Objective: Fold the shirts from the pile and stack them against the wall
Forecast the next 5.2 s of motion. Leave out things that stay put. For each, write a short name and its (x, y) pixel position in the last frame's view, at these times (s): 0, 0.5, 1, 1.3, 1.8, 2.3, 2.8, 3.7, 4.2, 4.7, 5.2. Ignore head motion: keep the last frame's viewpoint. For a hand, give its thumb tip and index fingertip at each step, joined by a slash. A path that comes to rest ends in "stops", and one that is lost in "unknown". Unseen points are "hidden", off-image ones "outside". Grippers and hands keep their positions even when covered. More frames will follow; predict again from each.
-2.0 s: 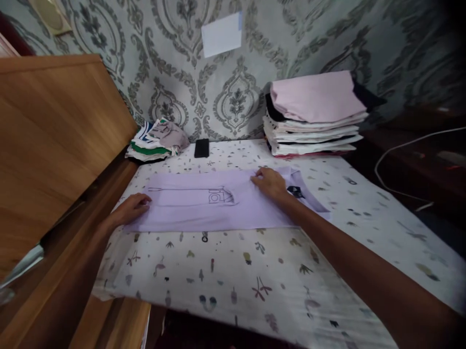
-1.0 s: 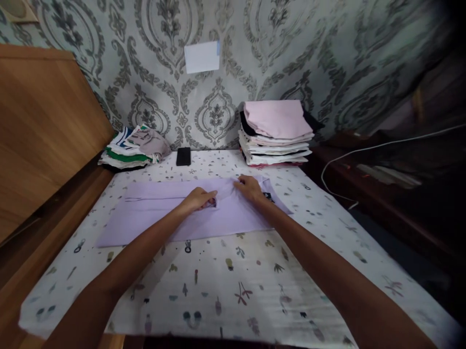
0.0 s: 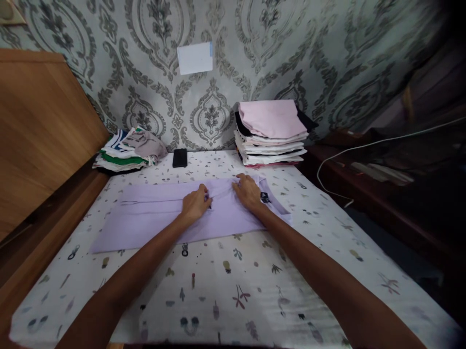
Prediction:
lavender T-shirt: (204, 215) (208, 215) (201, 215) (199, 210) (202, 210) (201, 209) (196, 208) (200, 209) (197, 209) (190, 207) (217, 206)
left hand: (208, 199)/(206, 193) (211, 213)/(211, 195) (131, 203)/(135, 202) (124, 201)/(130, 202) (129, 196)/(133, 189) (113, 188)/(120, 187) (133, 202)/(140, 197) (127, 195)/(132, 187) (127, 191)/(123, 190) unknown
right hand: (234, 182)/(235, 176) (222, 197)/(219, 188) (185, 206)/(181, 198) (162, 209)/(157, 205) (139, 209)/(139, 202) (133, 200)/(131, 201) (131, 190)/(133, 192) (125, 212)/(125, 211) (91, 257)/(95, 250) (113, 233)/(113, 229) (197, 232)/(200, 227)

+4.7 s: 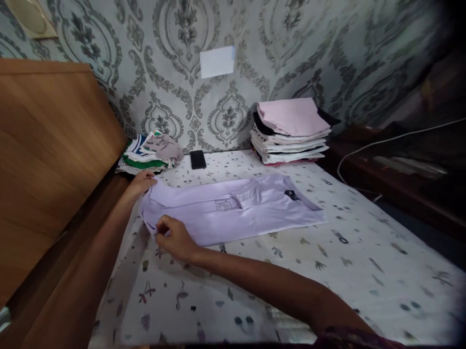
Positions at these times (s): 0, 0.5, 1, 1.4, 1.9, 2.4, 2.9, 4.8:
lavender T-shirt: (229, 208) (253, 207) (255, 208) (254, 208) (246, 211) (242, 211) (244, 211) (279, 203)
right hand: (157, 238)/(158, 233) (243, 233)/(244, 229) (246, 226)/(252, 228) (249, 231)/(250, 227) (240, 188)/(236, 186) (225, 179)/(222, 179) (227, 183)/(226, 181) (272, 167)/(250, 170)

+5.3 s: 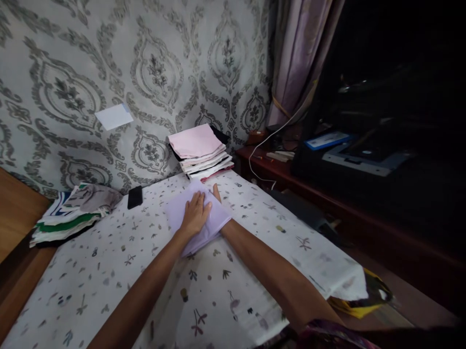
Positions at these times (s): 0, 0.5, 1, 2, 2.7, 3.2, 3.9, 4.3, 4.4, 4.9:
lavender T-shirt: (198, 215) (200, 215) (200, 215) (197, 224) (197, 222) (197, 224) (197, 221) (191, 230) (180, 242) (182, 233)
left hand: (209, 203)/(205, 194) (215, 206)/(209, 196) (212, 246)/(206, 236) (173, 201)/(171, 204) (170, 212)/(169, 216) (178, 269)/(184, 274) (183, 226)/(180, 231) (172, 244)/(169, 245) (150, 245)/(148, 245) (157, 234)/(151, 228)
right hand: (215, 183)/(191, 188) (223, 175)/(209, 177) (203, 190)/(204, 187) (186, 206)/(190, 200) (186, 208)/(190, 200) (174, 218)/(176, 209) (208, 202)/(207, 196) (182, 209)/(182, 200) (180, 213)/(181, 204) (188, 205)/(188, 201)

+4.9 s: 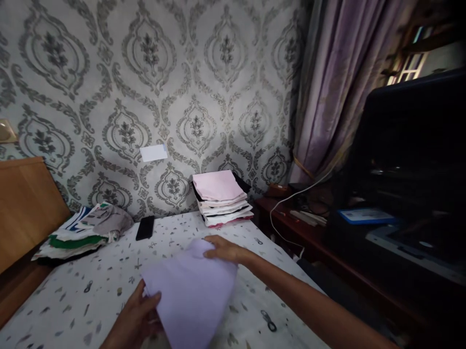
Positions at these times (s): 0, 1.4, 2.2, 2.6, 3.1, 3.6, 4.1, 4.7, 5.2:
lavender T-shirt: (193, 293) (219, 184) (214, 184) stops
gray T-shirt with black logos: (110, 219) (110, 219) (92, 226) (140, 320) (140, 316) (107, 341) (145, 319) (132, 317) outside
left hand: (166, 287)/(157, 273) (176, 209)/(176, 203) (66, 197)/(67, 203) (95, 330)/(104, 311) outside (62, 254)/(65, 256) (88, 301)/(93, 297) outside outside
right hand: (203, 255)/(202, 248) (211, 184)/(215, 176) (143, 242)/(149, 220) (162, 292)/(166, 292) (178, 299)/(175, 286) unknown

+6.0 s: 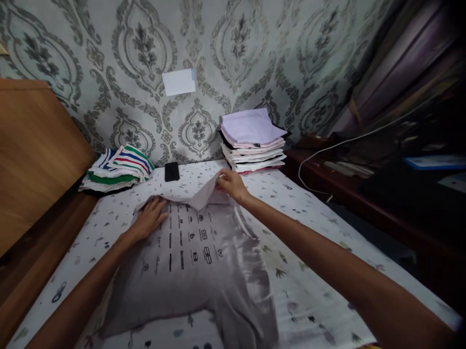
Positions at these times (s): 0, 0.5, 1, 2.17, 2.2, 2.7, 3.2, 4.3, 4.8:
gray T-shirt with black logos: (191, 260) (190, 257) (189, 248) (191, 254) (190, 253) (197, 255) (188, 249) (193, 258) (192, 259)
left hand: (166, 212)/(166, 202) (174, 214)/(174, 203) (157, 208)/(155, 200) (207, 341)/(218, 315) (212, 343)/(224, 320) (184, 257)/(190, 249) (147, 199)/(151, 193) (140, 221)/(141, 221) (149, 223)/(150, 220)
right hand: (217, 180)/(213, 179) (201, 217)/(196, 206) (222, 200)/(222, 190) (288, 334)/(262, 310) (289, 335)/(262, 311) (249, 243)/(238, 238) (216, 179)/(206, 176) (228, 220)/(227, 225) (228, 221)/(229, 227)

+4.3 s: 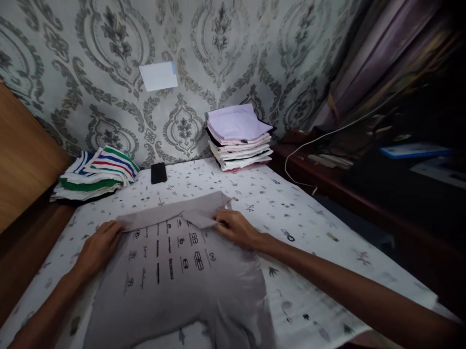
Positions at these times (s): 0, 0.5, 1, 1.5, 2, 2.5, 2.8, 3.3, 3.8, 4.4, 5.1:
gray T-shirt with black logos: (182, 267) (181, 267) (191, 268) (188, 266) (187, 267) (187, 267) (187, 264) (186, 266) (184, 260) (182, 267) (176, 249)
left hand: (121, 231)/(124, 230) (131, 232)/(133, 228) (204, 221)/(207, 210) (162, 242)/(171, 243) (181, 233)/(185, 234) (180, 225)/(183, 225) (191, 221)/(187, 205) (172, 224)/(167, 208) (136, 228)/(127, 215) outside/(114, 325) (108, 290)/(104, 290)
right hand: (217, 222)/(216, 226) (218, 222)/(218, 228) (217, 222)/(214, 225) (214, 233)/(214, 234) (217, 228)/(213, 218) (216, 217)/(210, 212) (203, 209)/(206, 195) (200, 213)/(204, 197) (201, 219)/(202, 202) outside/(259, 348) (236, 226)/(240, 231)

